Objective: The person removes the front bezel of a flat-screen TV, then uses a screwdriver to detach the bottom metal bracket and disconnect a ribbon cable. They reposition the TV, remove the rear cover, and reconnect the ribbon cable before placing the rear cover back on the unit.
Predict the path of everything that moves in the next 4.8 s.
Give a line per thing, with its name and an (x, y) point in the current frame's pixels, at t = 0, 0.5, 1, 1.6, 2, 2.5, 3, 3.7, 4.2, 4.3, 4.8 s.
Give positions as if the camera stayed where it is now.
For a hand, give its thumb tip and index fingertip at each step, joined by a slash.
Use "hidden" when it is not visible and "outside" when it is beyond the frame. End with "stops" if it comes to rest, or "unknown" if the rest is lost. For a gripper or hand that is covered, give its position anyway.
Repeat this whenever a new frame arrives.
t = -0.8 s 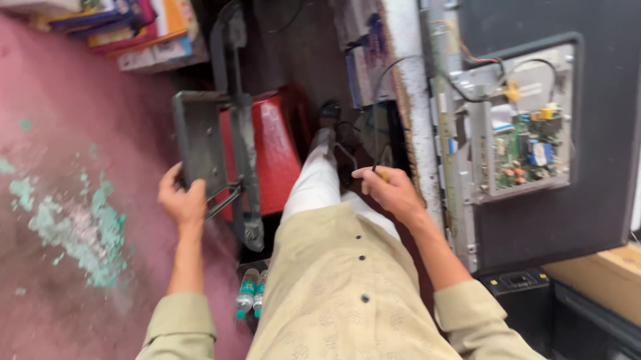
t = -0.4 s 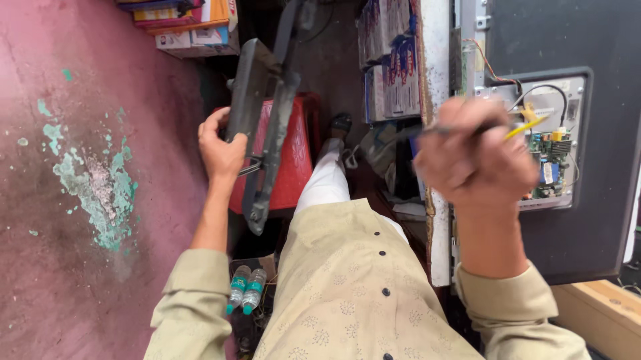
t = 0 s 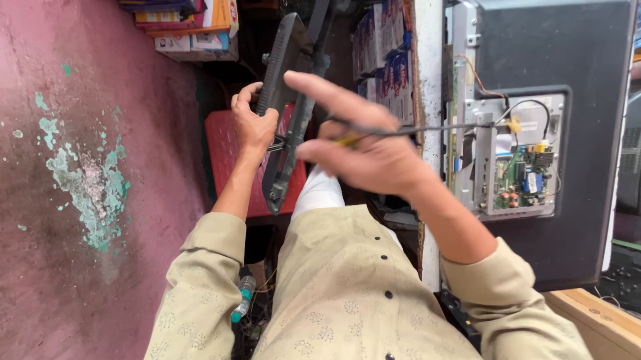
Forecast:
dark grey plastic TV rear cover: (288, 68) (272, 77) (256, 95) (240, 136) (226, 135) (218, 131) (218, 131) (218, 131) (232, 136) (232, 136) (245, 129)
black power cord: (386, 132) (402, 69) (522, 74) outside (429, 17) (394, 69) (455, 96) (360, 115) (454, 149) (459, 157) (450, 171)
small yellow screwdriver: (348, 141) hidden hidden hidden hidden (464, 62) (420, 88) (386, 108) (427, 150) (434, 157) (463, 187)
left hand: (270, 107)/(260, 84) (256, 112)/(243, 92) (237, 123)/(222, 105) (217, 160)/(204, 143) (191, 161)/(178, 146) (237, 148)/(209, 126) (300, 147)/(300, 145) (262, 105)/(240, 86) (195, 159)/(175, 154) (198, 157)/(173, 154) (204, 148)/(199, 145)
right hand: (319, 146)/(308, 85) outside outside outside/(506, 7) (464, 30)/(442, 11) (420, 57)/(405, 59) (556, 14)/(504, 2) (356, 118)/(363, 132) (468, 153)/(452, 147) (472, 166)/(455, 159) (431, 186)/(417, 178)

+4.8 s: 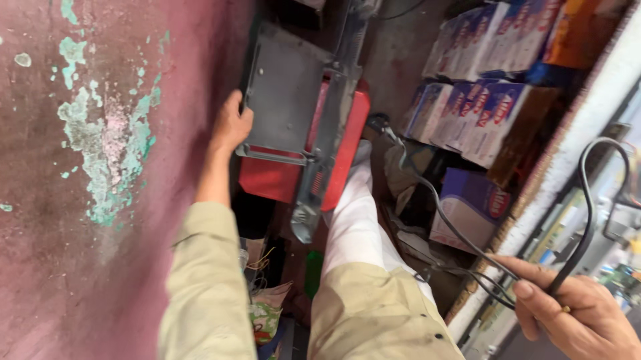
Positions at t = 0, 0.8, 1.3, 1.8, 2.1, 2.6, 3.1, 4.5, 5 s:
dark grey plastic TV rear cover: (301, 100) (464, 73) (469, 97) (463, 103) (471, 117) (456, 114) (461, 118) (598, 262) (572, 239)
black power cord: (556, 280) outside (634, 248) (531, 187) (591, 140) outside (532, 111) (542, 182) (542, 206)
small yellow screwdriver: (566, 309) outside outside (538, 228) (589, 180) outside (436, 215) outside (603, 352)
left hand: (248, 107)/(242, 101) (414, 97)/(405, 84) (423, 123)/(410, 117) (419, 129)/(403, 124) (424, 149)/(412, 145) (413, 143)/(402, 139) (421, 142)/(404, 135) (527, 214)/(542, 186) (565, 220)/(563, 229)
right hand: (523, 285)/(502, 261) outside outside/(607, 220) (526, 220)/(509, 201) (586, 173)/(564, 159) outside (435, 223)/(427, 220) (626, 359)/(613, 350) (606, 340)/(588, 335)

